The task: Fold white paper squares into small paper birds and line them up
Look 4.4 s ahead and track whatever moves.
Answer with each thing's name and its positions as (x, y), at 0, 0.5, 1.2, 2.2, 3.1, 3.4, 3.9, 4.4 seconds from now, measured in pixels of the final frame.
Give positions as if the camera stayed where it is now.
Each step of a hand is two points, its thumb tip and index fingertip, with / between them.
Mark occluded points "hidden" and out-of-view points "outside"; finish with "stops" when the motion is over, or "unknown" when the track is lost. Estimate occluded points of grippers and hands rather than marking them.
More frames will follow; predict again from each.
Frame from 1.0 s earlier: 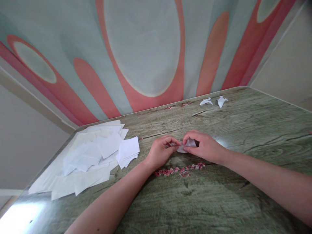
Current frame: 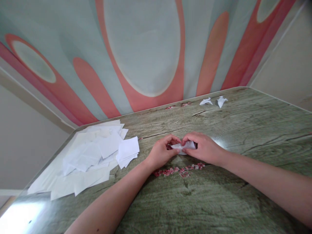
left hand: (181, 151)/(181, 144) (181, 151)/(180, 142) (179, 150)/(180, 146) (177, 147)/(179, 144) (177, 147)/(180, 146) (177, 146)/(179, 144) (180, 145)/(180, 144) (180, 145)/(180, 144)

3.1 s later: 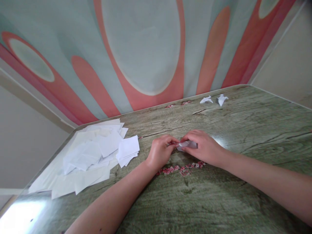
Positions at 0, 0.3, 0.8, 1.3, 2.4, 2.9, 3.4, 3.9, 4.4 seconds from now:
left hand: (177, 146)/(180, 144) (177, 144)/(179, 142) (180, 144)/(180, 143) (180, 143)/(181, 143) (181, 142)/(180, 142) (177, 140)/(175, 140) (175, 139)/(174, 138) (178, 146)/(181, 147) (178, 148)/(182, 149)
right hand: (183, 147)/(182, 144) (183, 146)/(182, 141) (182, 144)/(182, 140) (184, 144)/(185, 145) (184, 144)/(185, 145) (182, 148)/(181, 144) (183, 146)/(182, 145) (183, 146)/(184, 146) (185, 139)/(181, 135)

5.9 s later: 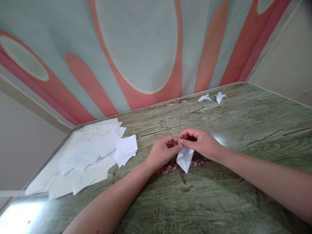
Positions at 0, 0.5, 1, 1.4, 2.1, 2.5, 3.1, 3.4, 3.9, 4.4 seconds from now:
partly folded white paper bird: (185, 157) (183, 159) (181, 159) (178, 160) (178, 160) (178, 160) (178, 160) (176, 152) (180, 140) (182, 140)
left hand: (183, 147)/(182, 147) (185, 148)/(183, 149) (185, 150)/(183, 151) (184, 151)/(183, 153) (183, 150)/(183, 152) (182, 150)/(183, 154) (183, 149)/(182, 157) (178, 140)/(179, 146) (178, 145)/(179, 140) (176, 143)/(175, 142)

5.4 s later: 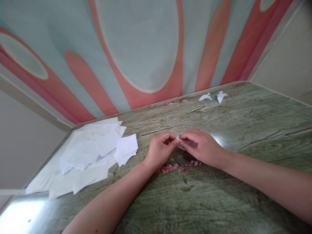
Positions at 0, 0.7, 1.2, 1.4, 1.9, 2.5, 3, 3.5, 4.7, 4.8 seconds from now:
partly folded white paper bird: (184, 142) (185, 144) (186, 145) (186, 144) (185, 141) (186, 142) (186, 146) (188, 148) (189, 152) (189, 152)

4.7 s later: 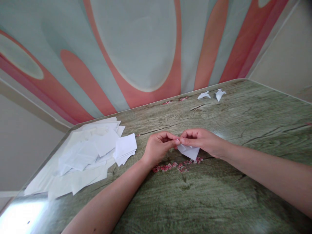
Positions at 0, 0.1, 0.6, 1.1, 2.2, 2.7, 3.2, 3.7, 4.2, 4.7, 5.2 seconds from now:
partly folded white paper bird: (188, 150) (188, 150) (188, 151) (188, 152) (186, 144) (186, 144) (185, 142) (186, 142) (187, 143) (185, 144) (179, 145)
left hand: (182, 143)/(179, 141) (183, 143)/(179, 141) (182, 143)/(179, 142) (181, 144)/(178, 143) (181, 142)/(178, 142) (182, 142)/(178, 142) (177, 137)/(175, 138) (178, 141)/(178, 142) (179, 142)/(179, 144) (176, 141)/(177, 142) (170, 136)/(171, 137)

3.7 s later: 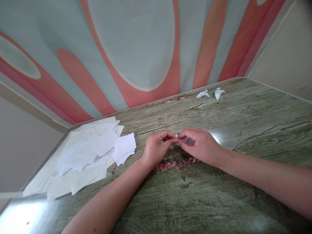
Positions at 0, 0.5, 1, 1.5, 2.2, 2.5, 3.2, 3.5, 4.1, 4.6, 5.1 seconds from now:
partly folded white paper bird: (185, 141) (186, 142) (184, 143) (178, 144) (179, 141) (185, 145) (181, 135) (175, 135) (176, 139) stops
left hand: (177, 140)/(177, 141) (178, 141)/(178, 143) (175, 140)/(176, 141) (169, 135)/(170, 137) (175, 142)/(177, 140) (176, 142)/(178, 138) (174, 141)/(180, 141) (171, 136)/(173, 137) (170, 140)/(174, 141) (173, 142)/(175, 138) (174, 141)/(176, 137)
right hand: (181, 142)/(180, 141) (182, 142)/(182, 144) (182, 142)/(182, 145) (181, 142)/(177, 142) (180, 139)/(177, 140) (181, 137)/(177, 137) (187, 129)/(182, 129) (181, 141)/(175, 134) (181, 136)/(179, 136) (181, 141)/(177, 137) (180, 141)/(178, 137)

